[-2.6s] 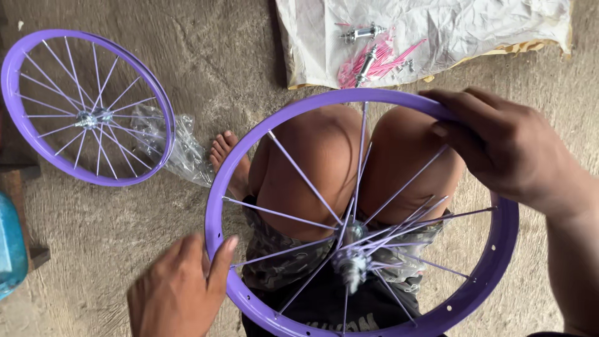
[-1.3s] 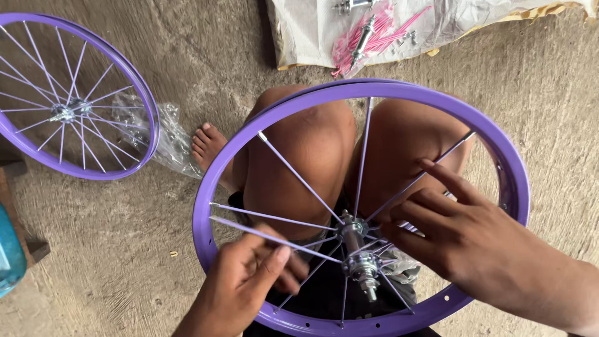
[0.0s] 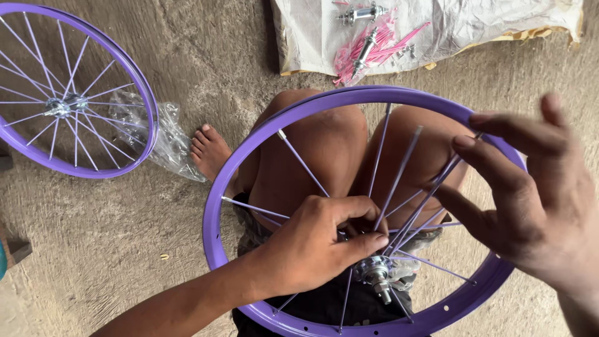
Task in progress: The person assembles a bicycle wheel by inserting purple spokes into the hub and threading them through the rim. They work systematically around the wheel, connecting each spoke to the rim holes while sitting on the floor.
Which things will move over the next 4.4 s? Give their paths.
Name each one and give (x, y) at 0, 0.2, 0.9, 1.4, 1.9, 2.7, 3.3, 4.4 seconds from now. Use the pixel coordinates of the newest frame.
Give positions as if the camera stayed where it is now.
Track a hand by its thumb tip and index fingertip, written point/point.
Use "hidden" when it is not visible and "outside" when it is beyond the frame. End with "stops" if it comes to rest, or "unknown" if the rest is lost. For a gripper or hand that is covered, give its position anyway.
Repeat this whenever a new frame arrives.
left hand: (383, 240)/(378, 233) (364, 234)/(362, 230) (359, 270)/(344, 249) (372, 271)/(373, 256) (362, 273)/(365, 257) (365, 260)/(357, 263) (361, 256)/(367, 254) (393, 230)/(397, 225)
right hand: (430, 191)/(462, 137) (425, 202)/(423, 175) (439, 250)/(401, 217) (451, 289)/(422, 241) (445, 280)/(419, 236) (431, 250)/(436, 214) (427, 251)/(427, 234) (463, 212)/(428, 196)

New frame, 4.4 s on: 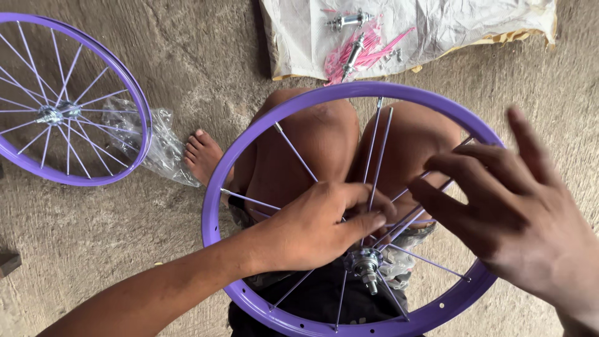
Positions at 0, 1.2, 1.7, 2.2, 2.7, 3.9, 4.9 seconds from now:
partly laced purple bicycle wheel: (359, 213) (355, 212) (348, 217) (320, 219) (343, 201) (366, 205) (363, 198)
left hand: (383, 222)/(388, 218) (370, 222)/(358, 212) (358, 235)/(337, 222) (321, 237)/(297, 229) (352, 204)/(346, 179) (423, 141)/(428, 111) (419, 130)/(424, 103)
right hand: (450, 203)/(416, 189) (408, 190)/(391, 166) (521, 39)/(518, 27) (385, 65)/(395, 56) (398, 56)/(395, 51) (467, 101)/(482, 85) (451, 89)/(441, 72)

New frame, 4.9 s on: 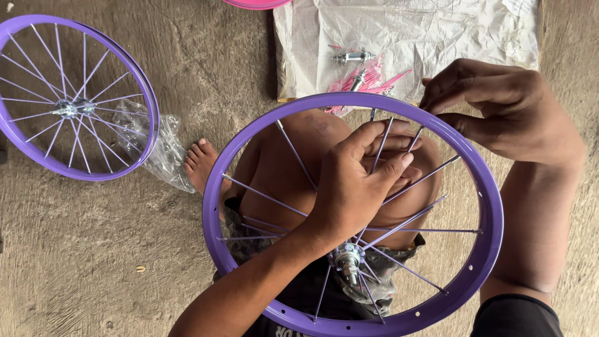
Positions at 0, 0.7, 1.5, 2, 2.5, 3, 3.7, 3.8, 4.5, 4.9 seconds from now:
right hand: (436, 125)/(428, 109) (439, 128)/(431, 114) (442, 126)/(440, 113) (440, 133)/(440, 113) (439, 128)/(441, 110) (448, 123)/(438, 109) (448, 125)/(438, 106) (450, 126)/(439, 108) (449, 122)/(432, 104) (447, 123)/(433, 112)

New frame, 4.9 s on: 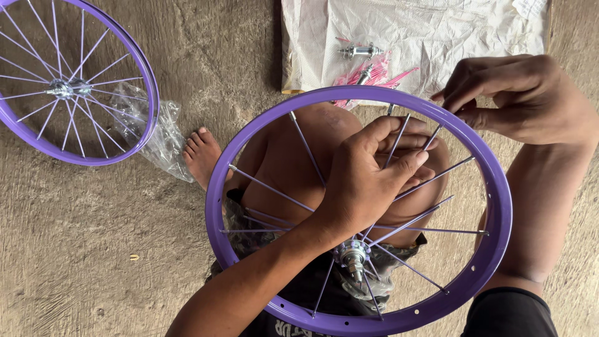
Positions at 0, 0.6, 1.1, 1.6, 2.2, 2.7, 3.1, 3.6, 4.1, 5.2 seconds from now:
right hand: (457, 122)/(443, 111) (465, 122)/(449, 108) (463, 120)/(443, 104) (462, 123)/(441, 101) (464, 123)/(447, 108) (464, 123)/(448, 113) (464, 124)/(448, 110) (469, 125)/(451, 109) (463, 126)/(444, 107) (462, 124)/(447, 111)

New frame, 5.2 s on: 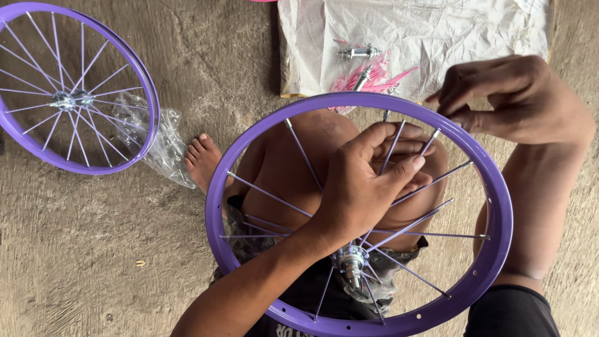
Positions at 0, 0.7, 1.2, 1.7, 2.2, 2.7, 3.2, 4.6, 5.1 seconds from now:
partly laced purple bicycle wheel: (358, 217) (359, 217) (359, 218) (360, 216) (341, 225) (328, 223) (359, 199) (363, 219) (362, 218)
left hand: (418, 160)/(421, 138) (417, 159)/(421, 137) (416, 160)/(420, 138) (411, 162)/(413, 140) (313, 196)/(320, 185) (292, 203)/(298, 195) (339, 165)/(342, 151) (363, 166)/(373, 156) (364, 166)/(373, 157)
right hand: (459, 129)/(444, 116) (454, 128)/(436, 112) (456, 131)/(440, 115) (445, 128)/(433, 115) (423, 77)/(426, 75) (390, 95)/(390, 97) (410, 65)/(416, 49) (387, 91)/(367, 81) (383, 89)/(365, 80)

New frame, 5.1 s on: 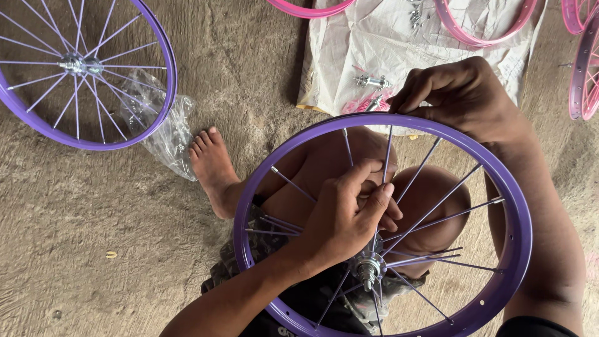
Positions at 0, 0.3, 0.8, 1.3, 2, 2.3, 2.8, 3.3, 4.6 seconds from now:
left hand: (393, 186)/(398, 179) (393, 186)/(399, 179) (397, 187)/(399, 177) (391, 173)/(398, 157) (379, 124)/(391, 131) (378, 124)/(392, 128) (374, 123)/(391, 131) stops
right hand: (416, 120)/(404, 109) (410, 124)/(401, 112) (413, 125)/(404, 113) (412, 126)/(403, 114) (400, 132)/(388, 115) (397, 116)/(386, 113) stops

